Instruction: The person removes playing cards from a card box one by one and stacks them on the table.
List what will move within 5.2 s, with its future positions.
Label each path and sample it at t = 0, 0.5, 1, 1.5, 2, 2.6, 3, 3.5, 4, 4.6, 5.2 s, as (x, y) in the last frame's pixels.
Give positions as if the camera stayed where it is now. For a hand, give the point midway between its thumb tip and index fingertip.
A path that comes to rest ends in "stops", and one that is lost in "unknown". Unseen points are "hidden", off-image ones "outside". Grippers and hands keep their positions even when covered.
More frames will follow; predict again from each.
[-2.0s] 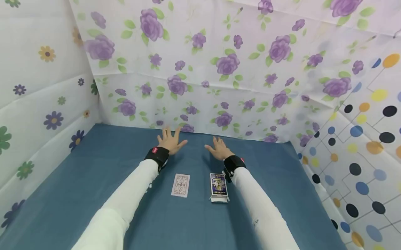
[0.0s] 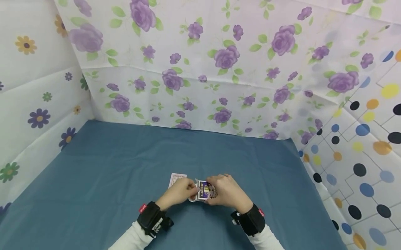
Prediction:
purple card box: (207, 190) (206, 190) (208, 186) stops
red-backed playing card: hidden hidden (193, 185) (171, 176) (176, 184) (177, 185) (178, 185) (177, 192) stops
left hand: (196, 190) (195, 190) (189, 182) (166, 165) (170, 171) (170, 172) (170, 173) (194, 175) (197, 184) (197, 185) (194, 183)
right hand: (203, 189) (202, 189) (203, 186) (208, 182) (207, 183) (207, 184) (207, 184) (205, 183) stops

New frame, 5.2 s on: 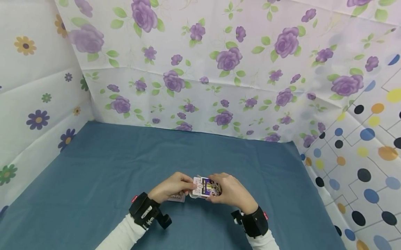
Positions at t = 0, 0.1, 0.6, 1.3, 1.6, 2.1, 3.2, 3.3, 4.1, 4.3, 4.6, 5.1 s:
red-backed playing card: (197, 185) (197, 186) (190, 181) (170, 183) (175, 187) (178, 189) (176, 199) stops
red-backed playing card: hidden hidden hidden hidden hidden hidden hidden hidden (194, 187) (193, 188) (191, 187) (185, 182)
left hand: (194, 187) (192, 186) (181, 179) (167, 168) (170, 173) (171, 175) (195, 186) (196, 188) (195, 191) (193, 189) (189, 186) (177, 179)

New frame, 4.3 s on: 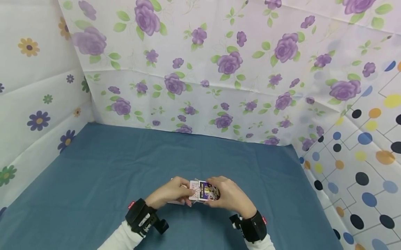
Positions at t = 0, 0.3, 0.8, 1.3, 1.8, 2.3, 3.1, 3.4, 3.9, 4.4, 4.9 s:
red-backed playing card: (195, 190) (193, 189) (187, 184) (180, 183) (176, 190) (179, 191) (180, 191) (179, 185) stops
left hand: (193, 192) (189, 188) (177, 181) (169, 171) (169, 174) (170, 175) (170, 176) (174, 174) (193, 188) (194, 197) (193, 200)

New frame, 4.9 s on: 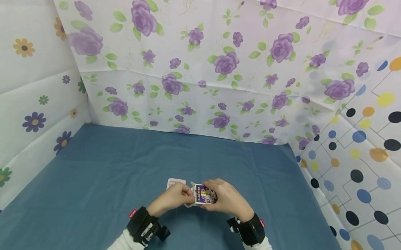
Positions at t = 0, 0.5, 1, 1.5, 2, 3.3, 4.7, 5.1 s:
red-backed playing card: hidden (193, 192) (189, 188) (184, 184) (178, 186) (173, 190) (172, 198) (172, 198)
left hand: (192, 200) (189, 194) (181, 188) (172, 181) (170, 173) (166, 178) (190, 186) (193, 194)

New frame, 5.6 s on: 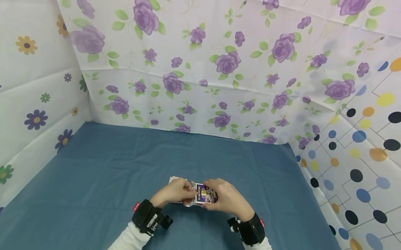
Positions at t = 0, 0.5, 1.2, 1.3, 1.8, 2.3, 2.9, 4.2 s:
red-backed playing card: hidden (194, 190) (183, 185) (183, 185) (180, 183) (176, 183) (177, 188) (178, 189)
left hand: (193, 195) (190, 192) (179, 184) (178, 183) (174, 173) (172, 171) (170, 178) (174, 175)

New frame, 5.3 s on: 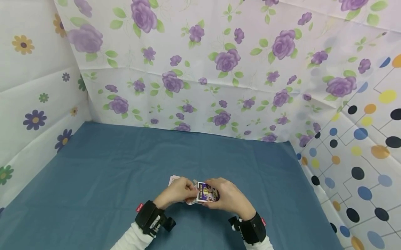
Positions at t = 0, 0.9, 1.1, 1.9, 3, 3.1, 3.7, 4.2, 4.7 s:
red-backed playing card: hidden (192, 187) (189, 186) (180, 181) (174, 188) (174, 188) (174, 188) (176, 193) (176, 193)
left hand: (195, 193) (185, 185) (181, 182) (172, 173) (168, 177) (167, 177) (168, 177) (166, 176) (190, 186)

